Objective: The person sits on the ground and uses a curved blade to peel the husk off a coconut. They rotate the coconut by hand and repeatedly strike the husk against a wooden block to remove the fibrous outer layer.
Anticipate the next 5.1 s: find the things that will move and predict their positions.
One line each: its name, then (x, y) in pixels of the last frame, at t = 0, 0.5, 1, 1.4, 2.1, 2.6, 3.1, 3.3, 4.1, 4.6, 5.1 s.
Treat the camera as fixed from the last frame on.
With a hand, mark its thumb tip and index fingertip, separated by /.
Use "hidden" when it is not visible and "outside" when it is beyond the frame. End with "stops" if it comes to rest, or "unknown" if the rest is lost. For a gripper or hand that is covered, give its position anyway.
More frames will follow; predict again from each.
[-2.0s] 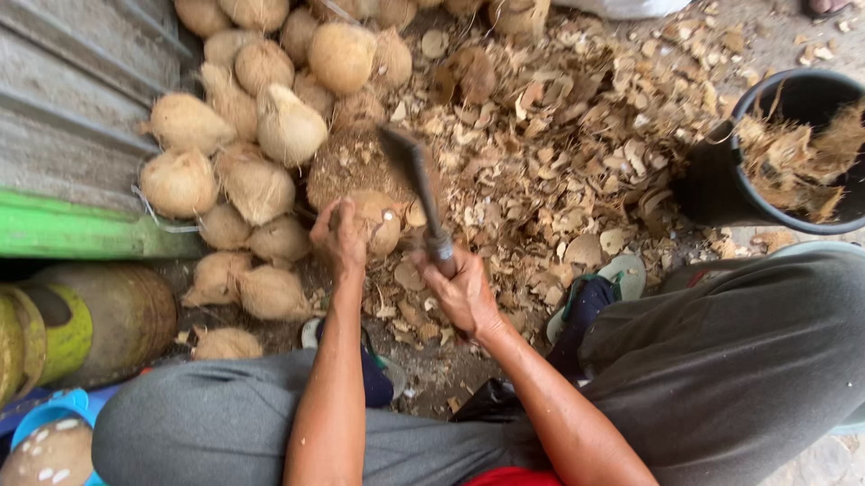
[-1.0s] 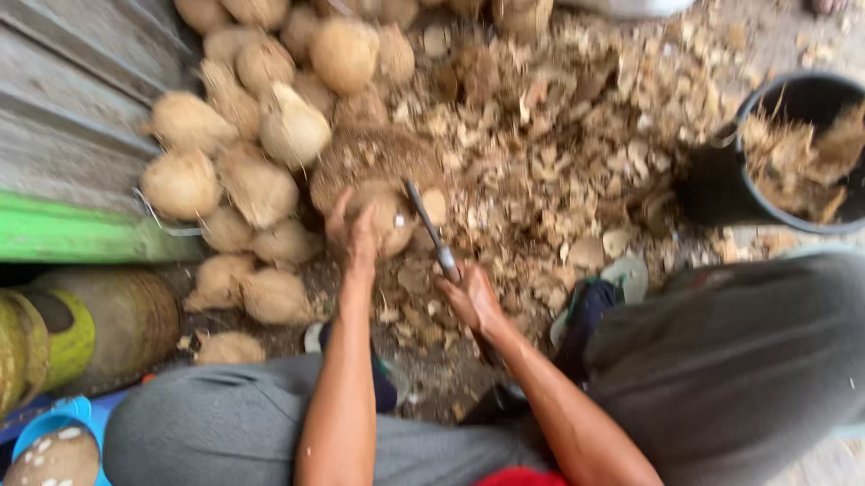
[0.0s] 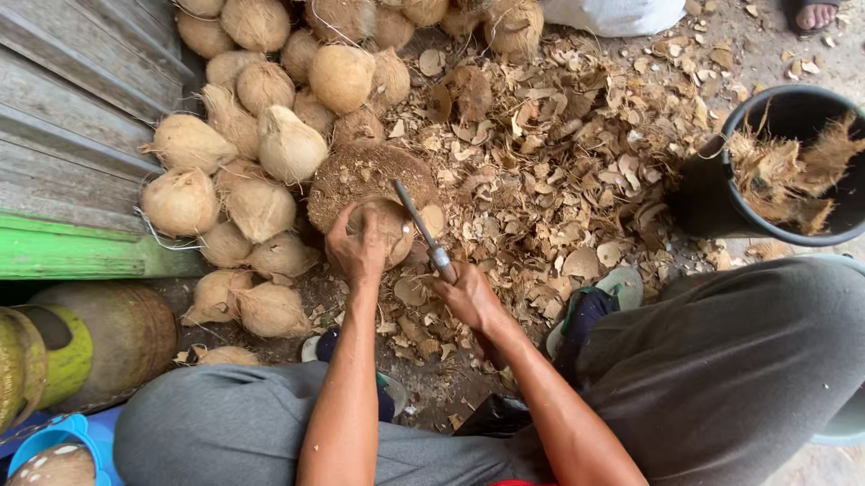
round brown coconut: (380, 231) (376, 233) (371, 236) (375, 235) (376, 245) (370, 246) (368, 249) (369, 245) (365, 251) stops
machete with wooden handle: (435, 251) (436, 255) (434, 256) (435, 253) (442, 262) (443, 257) (440, 246) (425, 264) (438, 248) (425, 256) (421, 267)
left hand: (370, 202)/(355, 203) (368, 211)/(351, 202) (362, 205)/(349, 205) (354, 199)/(360, 207) (359, 210)/(362, 217) (352, 210)/(357, 211) (348, 214)/(359, 225) (352, 214)/(350, 213) (368, 229)/(350, 223) (337, 221)/(350, 232) (336, 224)/(351, 237)
right hand: (426, 279)/(445, 292) (437, 290)/(435, 286) (433, 291)/(443, 298) (425, 284)/(431, 291) (431, 279)/(435, 286) (433, 275)/(437, 286) (430, 281)/(442, 298) (420, 289)/(424, 301) (426, 279)/(437, 297) (418, 292)/(420, 299) (412, 284)/(425, 304)

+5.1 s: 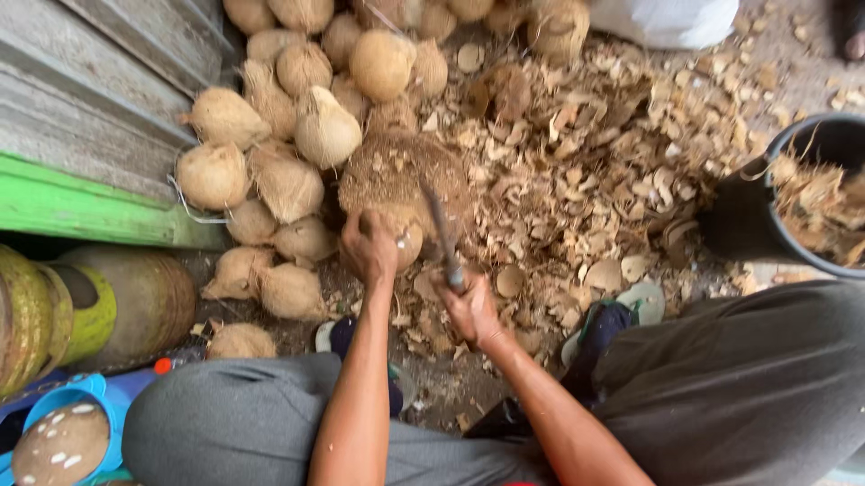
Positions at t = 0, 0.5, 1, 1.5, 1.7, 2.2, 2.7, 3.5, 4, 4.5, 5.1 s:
round brown coconut: (389, 239) (397, 240) (406, 229) (402, 229) (402, 224) (402, 227) (399, 227) (404, 233) (418, 221) (425, 212) (401, 230)
machete with wooden handle: (449, 259) (450, 260) (477, 258) (480, 235) (466, 250) (462, 249) (453, 253) (473, 266) (489, 244) (508, 235) (471, 256)
left hand: (368, 209)/(380, 222) (403, 211)/(381, 203) (403, 209)/(390, 198) (388, 195)/(391, 211) (388, 195)/(393, 208) (388, 186)/(390, 195) (389, 195)/(388, 212) (389, 194)/(390, 195) (407, 185)/(411, 192) (409, 187)/(414, 199) (369, 205)/(383, 204)
right hand: (439, 276)/(449, 297) (439, 287)/(453, 297) (461, 290)/(461, 298) (468, 269)/(472, 277) (458, 277)/(455, 289) (451, 268)/(453, 283) (446, 269)/(446, 274) (457, 281)/(470, 274) (474, 267)/(490, 290) (481, 256)/(486, 276) (460, 286)/(469, 298)

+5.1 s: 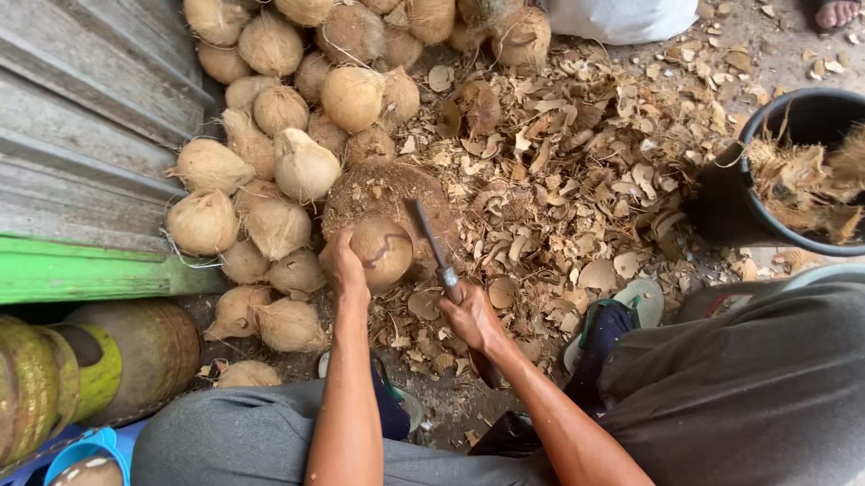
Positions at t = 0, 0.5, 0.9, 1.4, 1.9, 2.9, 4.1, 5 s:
machete with wooden handle: (445, 269) (436, 276) (430, 275) (436, 267) (440, 258) (437, 258) (504, 217) (441, 275)
left hand: (342, 231)/(356, 229) (360, 224)/(368, 230) (363, 223)/(373, 228) (367, 221)/(377, 232) (366, 218)/(376, 227) (372, 226)/(369, 222) (345, 233)/(353, 241) (347, 236)/(357, 243)
right hand: (437, 298)/(448, 309) (431, 299)/(436, 311) (431, 295)/(433, 309) (431, 291)/(436, 295) (436, 286)/(442, 296) (437, 293)/(438, 301) (480, 249)/(494, 268) (445, 296)/(448, 305)

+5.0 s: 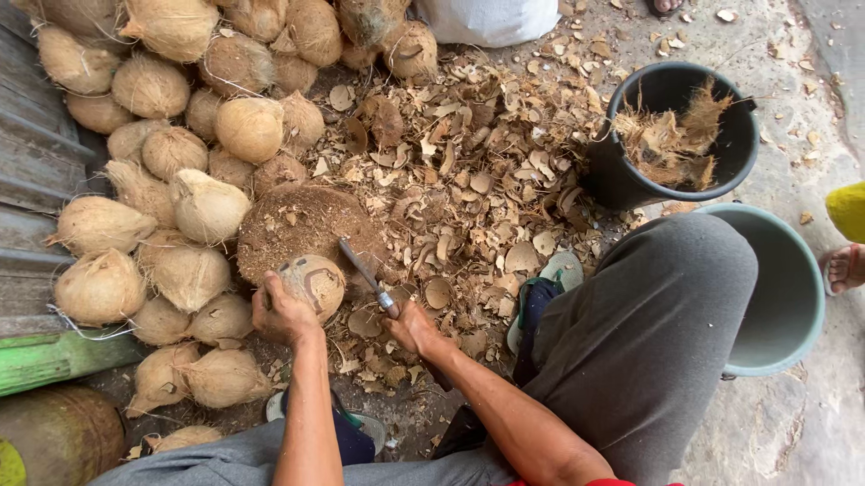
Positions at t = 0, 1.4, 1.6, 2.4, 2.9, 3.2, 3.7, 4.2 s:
round brown coconut: (308, 289) (305, 285) (310, 284) (315, 277) (313, 288) (315, 279) (316, 283) (318, 274)
machete with wooden handle: (381, 294) (378, 295) (381, 295) (378, 278) (380, 272) (374, 276) (375, 280) (378, 272)
left hand: (267, 276)/(281, 280) (265, 271)/(282, 284) (264, 272)/(281, 279) (273, 256)/(282, 261) (269, 266)/(284, 264) (275, 260)/(290, 268) (283, 259)/(292, 266) (288, 260)/(298, 265)
right hand: (388, 314)/(393, 322) (392, 316)/(402, 324) (395, 314)/(396, 326) (387, 310)/(391, 314) (378, 292)/(377, 293) (366, 301)/(379, 300) (375, 306)/(378, 303) (368, 298)/(373, 303)

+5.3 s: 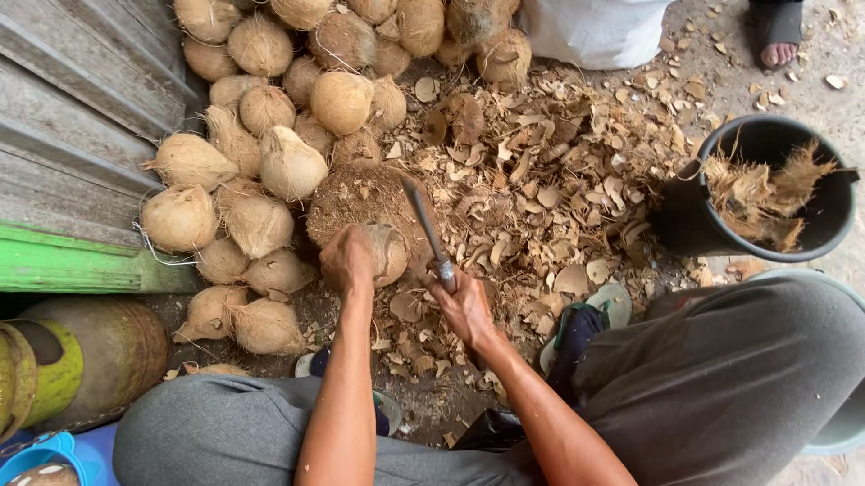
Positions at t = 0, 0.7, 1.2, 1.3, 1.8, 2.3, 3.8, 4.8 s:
machete with wooden handle: (441, 259) (432, 281) (427, 286) (428, 271) (435, 273) (426, 266) (432, 262) (432, 273)
left hand: (354, 224)/(358, 230) (352, 222)/(356, 224) (348, 230)/(353, 235) (342, 236)/(348, 243) (339, 227)/(347, 231) (332, 232)/(350, 243) (342, 221)/(342, 235) (357, 213)/(343, 213)
right hand: (428, 273)/(439, 291) (421, 285)/(429, 300) (425, 299)/(418, 279) (426, 307)/(420, 300) (434, 291)/(424, 283) (415, 292)/(427, 304) (428, 297)/(434, 303) (426, 292)/(437, 285)

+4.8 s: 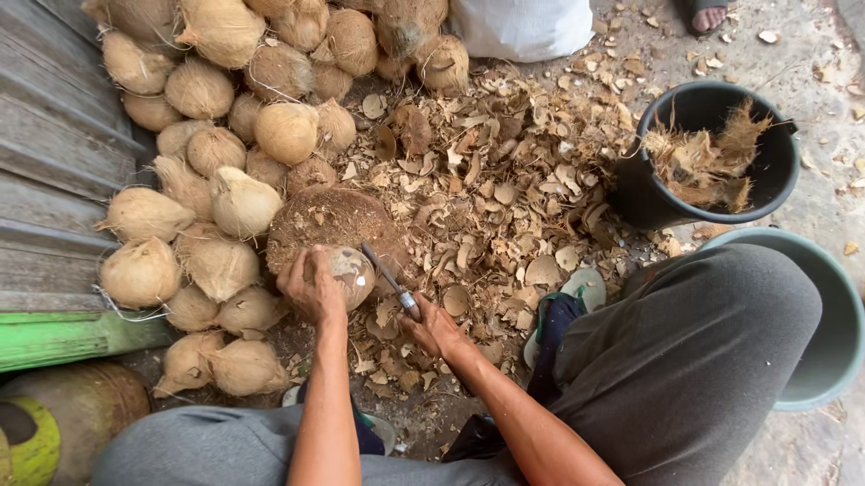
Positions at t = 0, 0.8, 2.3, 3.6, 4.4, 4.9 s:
round brown coconut: (342, 278) (336, 291) (339, 284) (334, 304) (329, 301) (326, 301)
machete with wooden handle: (403, 294) (400, 289) (406, 281) (400, 303) (381, 305) (387, 289)
left hand: (315, 250)/(304, 252) (308, 262)/(310, 265) (320, 256)/(319, 264) (306, 276)/(305, 282) (309, 285)/(305, 292) (294, 283)/(300, 296)
right hand: (399, 314)/(411, 305) (398, 314)/(407, 320) (393, 305)/(392, 308) (394, 324)/(399, 334) (391, 331)/(396, 338) (385, 316)/(395, 323)

